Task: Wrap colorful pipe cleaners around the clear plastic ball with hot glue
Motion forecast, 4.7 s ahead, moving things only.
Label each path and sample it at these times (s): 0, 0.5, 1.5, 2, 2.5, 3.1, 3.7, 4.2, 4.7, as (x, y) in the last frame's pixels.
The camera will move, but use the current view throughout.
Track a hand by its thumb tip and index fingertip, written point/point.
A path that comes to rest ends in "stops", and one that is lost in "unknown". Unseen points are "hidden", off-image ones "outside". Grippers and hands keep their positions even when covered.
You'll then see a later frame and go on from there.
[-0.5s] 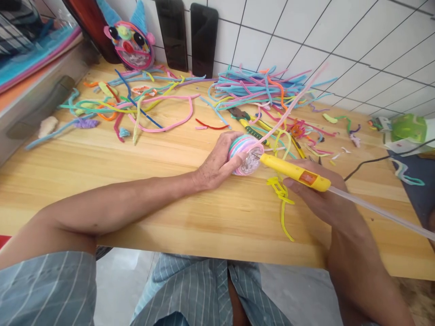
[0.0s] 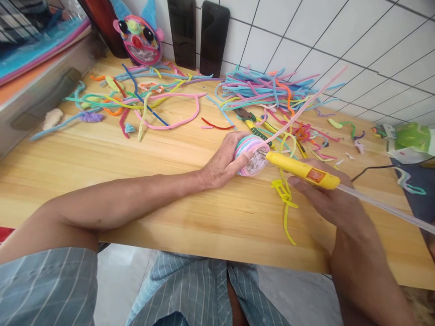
right hand: (289, 176)/(290, 174) (288, 177)/(291, 180) (288, 180)/(293, 182) (287, 182)/(292, 188) (287, 181)/(291, 185) (287, 179)/(293, 187) (286, 181)/(290, 185) (285, 179)/(288, 183) (285, 178)/(286, 183)

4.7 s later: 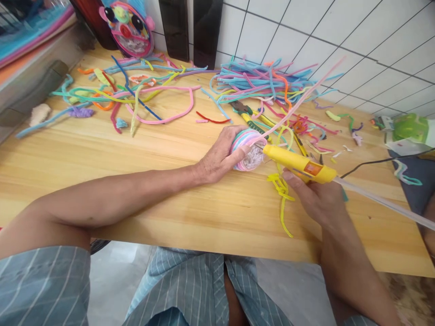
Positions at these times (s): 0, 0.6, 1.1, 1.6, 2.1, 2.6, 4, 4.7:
right hand: (281, 171)/(282, 176) (279, 173)/(284, 179) (283, 170)/(282, 171) (281, 170)/(278, 168) (281, 172)/(281, 172) (283, 170)/(282, 171) (280, 172)/(282, 174) (284, 171)/(283, 171)

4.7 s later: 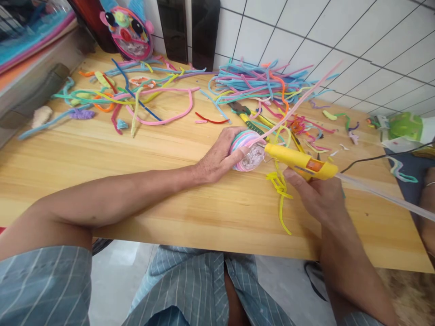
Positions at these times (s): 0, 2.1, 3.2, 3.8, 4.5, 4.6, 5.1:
yellow hot glue gun: (303, 162) hidden (365, 171) stops
left hand: (248, 151)/(249, 132) (248, 154)/(247, 135) (250, 156)/(254, 137) (252, 159)/(252, 138) (253, 160)/(254, 138) (253, 159)/(254, 138) (250, 158)/(255, 138)

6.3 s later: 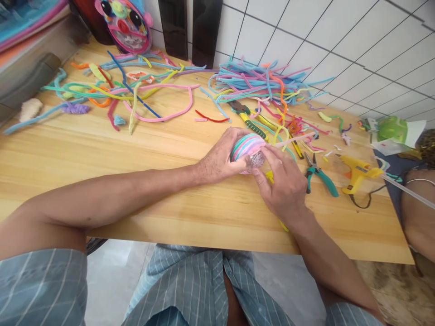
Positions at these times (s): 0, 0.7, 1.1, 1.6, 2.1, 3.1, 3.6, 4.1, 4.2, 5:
left hand: (251, 161)/(252, 136) (254, 156)/(255, 138) (250, 153)/(252, 136) (253, 151)/(253, 137) (252, 149)/(249, 138) (247, 144)/(250, 134) (253, 148)/(253, 136) stops
right hand: (253, 168)/(258, 145) (263, 163)/(260, 146) (255, 167)/(255, 144) (252, 169)/(254, 144) (251, 169)/(258, 142) (252, 166)/(255, 144) (242, 170)/(255, 144) (243, 167)/(255, 147) (243, 167)/(255, 147) (239, 168)/(253, 148)

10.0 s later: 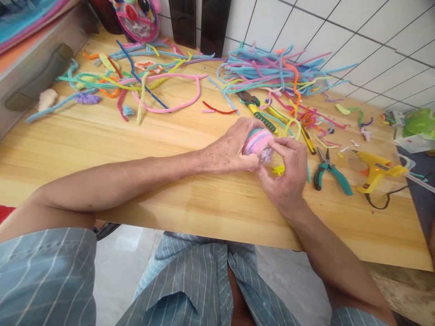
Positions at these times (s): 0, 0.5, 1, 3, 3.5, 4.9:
yellow hot glue gun: (379, 169) (379, 169) (379, 169) (381, 170) (393, 153) (314, 161)
left hand: (262, 163)/(266, 133) (262, 161)/(266, 126) (262, 165)/(271, 127) (254, 151)/(260, 119) (256, 147)/(261, 118) (261, 154)/(268, 120)
right hand: (253, 162)/(266, 140) (263, 158)/(269, 139) (266, 156)/(272, 140) (353, 171)/(374, 182) (348, 161)/(356, 154) (292, 168)/(293, 169)

